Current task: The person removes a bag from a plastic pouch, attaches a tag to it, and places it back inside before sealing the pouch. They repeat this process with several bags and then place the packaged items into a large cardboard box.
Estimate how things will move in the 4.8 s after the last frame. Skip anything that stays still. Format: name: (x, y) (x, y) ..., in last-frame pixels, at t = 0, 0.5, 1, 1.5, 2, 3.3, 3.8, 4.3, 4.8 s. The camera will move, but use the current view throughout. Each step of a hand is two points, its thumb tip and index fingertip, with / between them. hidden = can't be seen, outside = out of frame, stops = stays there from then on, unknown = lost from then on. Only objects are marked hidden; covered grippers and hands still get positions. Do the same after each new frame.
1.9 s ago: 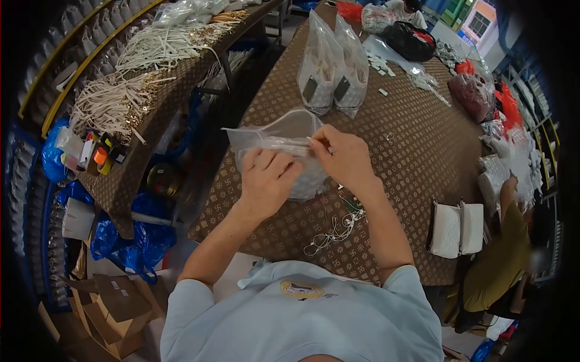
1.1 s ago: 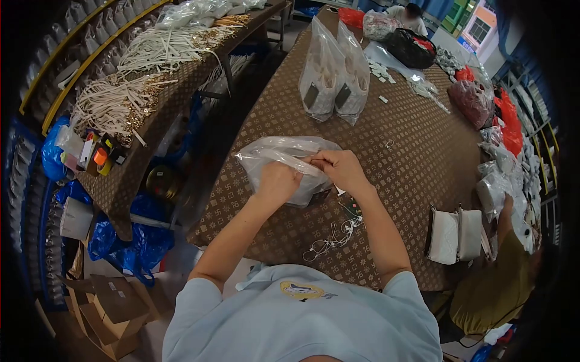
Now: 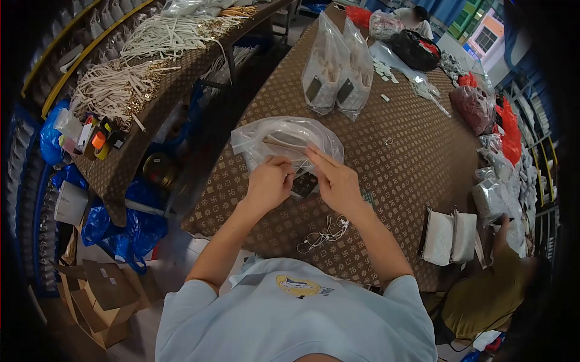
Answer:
dark green hang tag: (304, 184) (307, 188) (309, 192) (315, 203) (299, 185) (297, 186) (297, 184) (297, 169) (290, 177)
white tag string: hidden (304, 166) (314, 168) (307, 172) (316, 180) (313, 182) (306, 185) (304, 173) (304, 158)
left hand: (289, 179)/(290, 176) (300, 187)/(298, 179) (308, 193)/(308, 189) (300, 180)/(309, 175) (299, 188)/(300, 181) (296, 186)/(302, 185) (301, 190)/(305, 190) (295, 181)/(297, 175) (286, 134)/(287, 122)
right hand: (316, 171)/(308, 154) (307, 168)/(308, 168) (316, 172)/(318, 172) (312, 171)/(312, 168) (310, 184)/(311, 181) (311, 186)/(312, 182) (308, 191)/(311, 184) (309, 179)/(310, 167) (311, 164)/(310, 157)

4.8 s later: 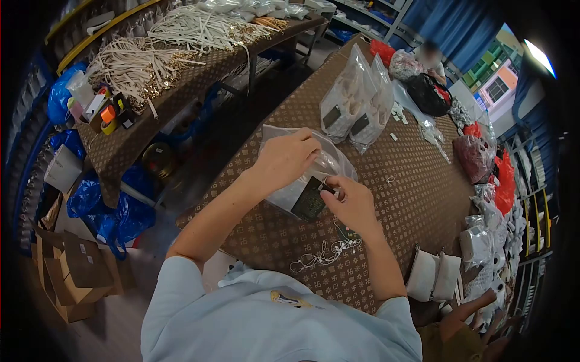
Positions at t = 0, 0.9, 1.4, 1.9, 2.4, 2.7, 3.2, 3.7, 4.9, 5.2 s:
white handbag in clear zip pouch: (313, 167) (296, 183) (297, 183) (299, 180) (312, 185) (312, 181) (311, 183) (309, 180) (307, 183) (316, 176)
dark green hang tag: (310, 199) (325, 170) (306, 168) (304, 177) (323, 185) (320, 195) (315, 211) stops
white tag string: (324, 184) (351, 155) (332, 169) hidden hidden hidden hidden hidden hidden hidden
left hand: (312, 158)/(316, 147) (265, 198)/(264, 198) (271, 199)/(272, 196) (282, 207)/(281, 205) (319, 168)/(323, 153) (319, 166)/(317, 158) (320, 176)/(326, 152) (296, 197)/(299, 191) (297, 167)/(291, 162) (283, 131)/(294, 100)
right hand: (329, 190)/(329, 183) (353, 155)/(348, 160) (337, 167)/(334, 167) (324, 198)/(326, 194) (341, 187)/(343, 184) (336, 195)/(339, 191) (341, 193)/(348, 176) (333, 196)/(336, 187) (355, 211)/(357, 196) (383, 181)/(384, 172)

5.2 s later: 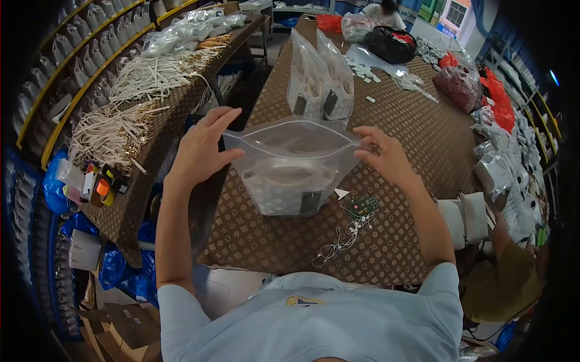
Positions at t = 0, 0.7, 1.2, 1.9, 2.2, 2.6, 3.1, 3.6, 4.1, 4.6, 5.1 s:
white handbag in clear zip pouch: (290, 174) (295, 176) (293, 182) (294, 181) (289, 182) (287, 182) (398, 128) (355, 82) (362, 89) stops
dark green hang tag: (310, 203) (310, 203) (310, 203) (310, 203) (310, 203) (349, 180) (387, 157) (357, 105) stops
left hand: (238, 148)/(236, 115) (288, 145)/(288, 122) (348, 150)/(346, 147) (253, 150)/(250, 150) (215, 152)/(214, 153) (261, 196)/(252, 168) (282, 198)/(275, 181) (276, 197)/(274, 187) (277, 185)/(270, 173) (359, 277)/(368, 264) (362, 295)/(366, 288)
right hand: (358, 152)/(357, 143) (356, 147)/(358, 146) (361, 153)/(362, 151) (366, 158)/(368, 156) (363, 161)/(365, 159) (314, 198)/(322, 165) (410, 150)/(413, 147) (364, 95)/(375, 96) (362, 304)/(374, 305) outside outside

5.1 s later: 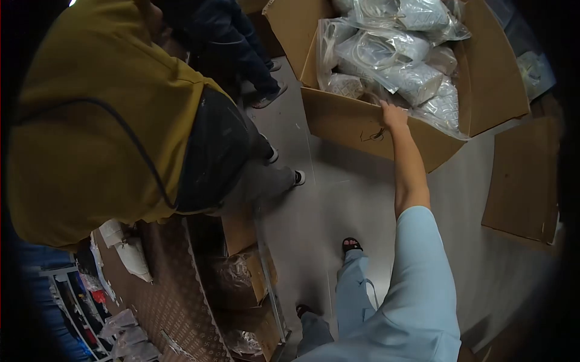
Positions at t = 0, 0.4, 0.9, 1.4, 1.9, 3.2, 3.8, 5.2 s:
white handbag in clear zip pouch: (399, 13) (399, 13) (399, 13) (399, 13) (388, 37) hidden hidden outside
large cardboard box of packaged handbags: (394, 77) (396, 78) (403, 88) (394, 82) (356, 22) stops
left hand: (250, 331)/(240, 326) (256, 335)/(249, 330) (291, 343)/(286, 339) outside (312, 361)/(310, 359) unknown
right hand: (382, 119)/(382, 102) (391, 131)/(391, 128) (414, 182)/(411, 175) (427, 191)/(422, 186) (335, 54)/(336, 53) unknown

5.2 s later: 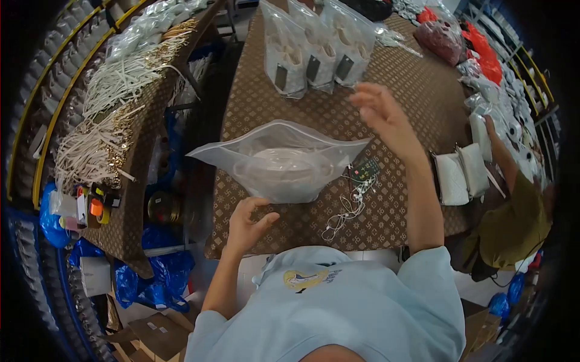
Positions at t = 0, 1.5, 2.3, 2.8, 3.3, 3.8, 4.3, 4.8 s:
dark green hang tag: (370, 168) (379, 191) (300, 228) (310, 224) (290, 232) (275, 241) (201, 281) (221, 261)
white triangular scrap with strip: (344, 162) (344, 162) (344, 162) (354, 161) (367, 143) (324, 219) (136, 214) hidden
left hand: (274, 219)/(270, 206) (324, 229)/(323, 225) (297, 214)/(302, 211) (313, 215)/(316, 211) (290, 226)/(292, 223) (266, 238)/(264, 233) (188, 279)/(188, 276) (212, 255)/(214, 251)
right hand: (353, 114)/(352, 84) (377, 192)/(386, 184) (348, 185)/(351, 182) (366, 174)/(366, 168) (369, 153)/(371, 154) (335, 226)/(337, 227) (146, 223)/(145, 225) (306, 241)/(312, 231)

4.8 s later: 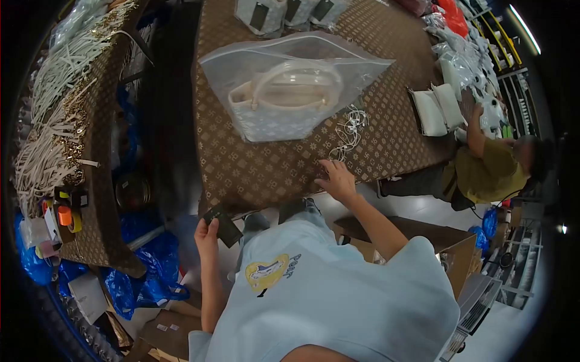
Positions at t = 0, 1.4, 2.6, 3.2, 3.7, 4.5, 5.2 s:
dark green hang tag: (223, 226) (333, 159) (338, 141) (352, 169) (350, 160) (357, 171) (371, 143)
white tag string: (335, 156) (359, 151) (360, 135) (362, 135) (364, 135) (380, 139) (388, 160)
left hand: (214, 220)/(215, 215) (330, 161)/(324, 140) (338, 151)/(345, 137) (349, 147)/(347, 144) (345, 153)/(337, 129) (355, 151)/(360, 141) (360, 123)/(368, 106)
right hand: (315, 179)/(319, 167) (339, 147)/(339, 142) (345, 144)/(348, 134) (357, 151)/(359, 141) (354, 138)/(359, 134) (364, 141)/(362, 147) (381, 119)/(375, 119)

